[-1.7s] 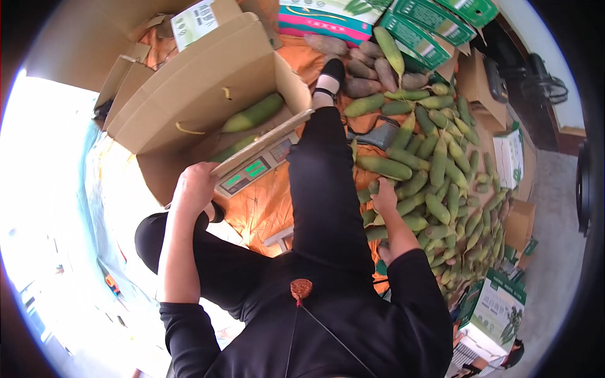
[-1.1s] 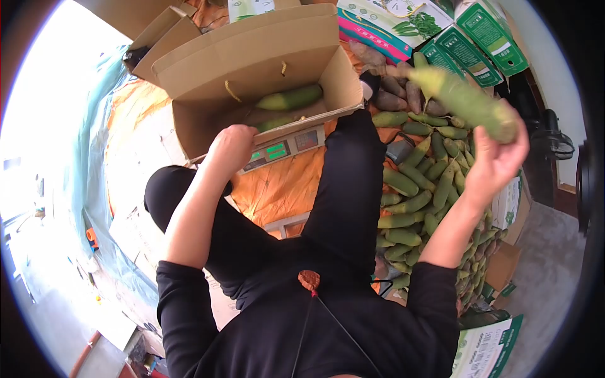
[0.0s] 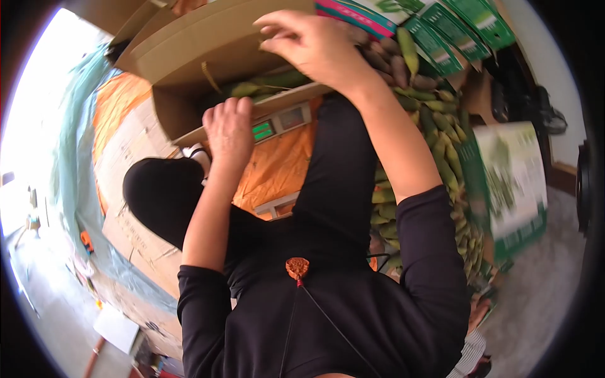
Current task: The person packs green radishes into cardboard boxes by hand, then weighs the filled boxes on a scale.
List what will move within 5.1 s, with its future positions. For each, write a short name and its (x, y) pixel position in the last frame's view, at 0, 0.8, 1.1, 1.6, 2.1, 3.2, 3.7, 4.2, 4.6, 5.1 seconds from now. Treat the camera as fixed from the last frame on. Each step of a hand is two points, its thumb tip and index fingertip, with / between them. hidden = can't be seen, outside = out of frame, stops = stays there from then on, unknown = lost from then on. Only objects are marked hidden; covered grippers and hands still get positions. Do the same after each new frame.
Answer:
green radish: hidden (352, 149) (352, 149) (359, 136) (412, 75) hidden (279, 89) stops
green radish: hidden hidden hidden hidden hidden hidden hidden (374, 179) (402, 107) (265, 60)
right hand: (268, 46)/(265, 27) (367, 187)/(368, 187) (354, 171)/(357, 173) (341, 157)/(353, 155) (394, 100)/(411, 79) (393, 183)/(396, 171) (374, 196)/(371, 192) (375, 182)/(379, 166) (391, 105)/(405, 77) (278, 61)/(274, 17)

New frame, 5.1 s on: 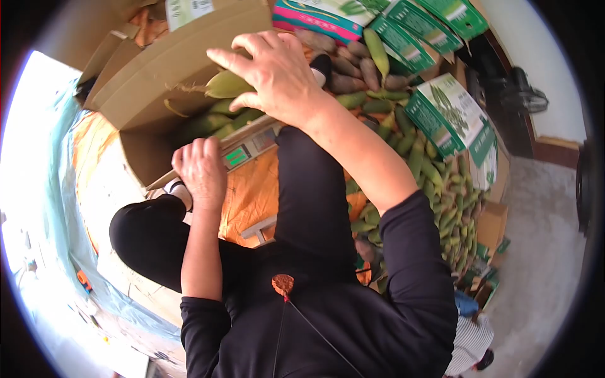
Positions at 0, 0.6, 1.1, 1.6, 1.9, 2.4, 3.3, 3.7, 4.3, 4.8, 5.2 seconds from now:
green radish: (230, 85) (196, 133) stops
green radish: hidden hidden hidden (398, 203) (396, 202) (392, 157) (290, 119) (230, 104) stops
left hand: (215, 151)/(214, 142) (221, 147)/(218, 137) (221, 145)/(215, 137) (221, 148)/(217, 139) (219, 151)/(217, 142) (220, 152)/(217, 144) (220, 150)/(217, 143) (222, 150)/(219, 139) (222, 149)/(218, 141) (223, 150)/(219, 136) (240, 163)/(247, 153)
right hand: (235, 99)/(223, 53) (345, 193)/(347, 186) (335, 197)/(335, 188) (395, 208)/(412, 201) (392, 211)/(407, 200) (382, 164)/(397, 146) (208, 99)/(196, 74) (363, 135)/(365, 127) (416, 182)/(410, 183) (428, 192)/(417, 191) (424, 201)/(413, 192)

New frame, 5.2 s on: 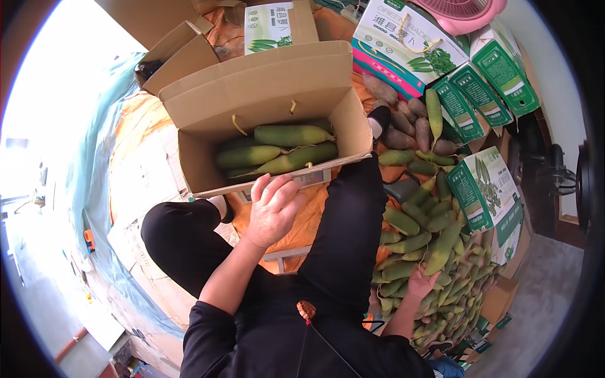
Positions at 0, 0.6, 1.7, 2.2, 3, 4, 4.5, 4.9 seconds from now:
cardboard radish gift box: (269, 128) (269, 128) (269, 128) (269, 128) (269, 128) (269, 128) (269, 123) (250, 110)
green radish: (442, 248) (337, 129) (252, 157) stops
left hand: (293, 203)/(304, 196) (296, 204)/(300, 201) (301, 202)/(305, 200) (267, 194)/(270, 191) (257, 199)/(259, 194) (165, 200)/(152, 182) (198, 159)/(188, 173) (177, 162)/(173, 159)
right hand: (442, 270)/(435, 259) (395, 151)/(374, 132) (371, 245)/(374, 235) (360, 245)/(359, 235) (362, 249)/(362, 240) (404, 188)/(404, 185) (355, 120)/(373, 124) (336, 88)/(342, 86)

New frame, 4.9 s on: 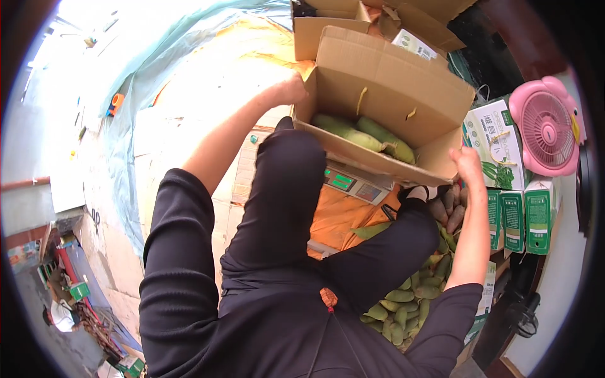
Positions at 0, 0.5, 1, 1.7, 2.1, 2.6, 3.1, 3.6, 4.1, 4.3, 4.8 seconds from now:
cardboard radish gift box: (380, 113) (240, 95) (161, 232) (182, 269) (188, 267) hidden hidden hidden hidden hidden hidden
cardboard radish gift box: (485, 288) (485, 288) (485, 288) (485, 288) (485, 288) (476, 295) (480, 290) (493, 262) (507, 171) (498, 151) (458, 148)
left hand: (296, 102)/(291, 97) (161, 125)/(160, 123) (126, 251)/(123, 254) (139, 198)/(136, 192) (115, 169)/(115, 160) (231, 139)/(237, 121) (395, 216)/(406, 217) (391, 226)/(404, 227) (437, 302)/(454, 299) (449, 256)/(473, 245) (415, 171)/(418, 163)
right hand: (451, 150)/(452, 151) (337, 88)/(353, 91) (213, 239)/(216, 235) (237, 205)/(246, 202) (486, 250)/(484, 246) (450, 314)/(450, 325) (470, 298)/(468, 296) (521, 290)/(519, 289) (551, 177)/(542, 181) (533, 141)/(524, 156) (468, 144)/(459, 140)

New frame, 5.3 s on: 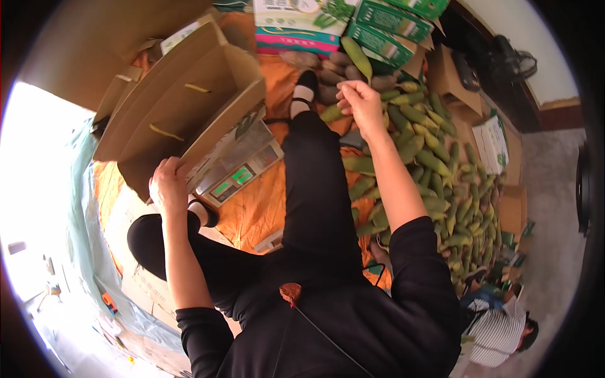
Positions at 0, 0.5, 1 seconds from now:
cardboard radish gift box: (184, 113) (211, 120) (215, 117)
left hand: (181, 167)/(181, 165) (201, 170)/(197, 159) (201, 169)/(197, 164)
right hand: (343, 88)/(337, 89) (332, 202)/(331, 202) (339, 199)/(337, 197)

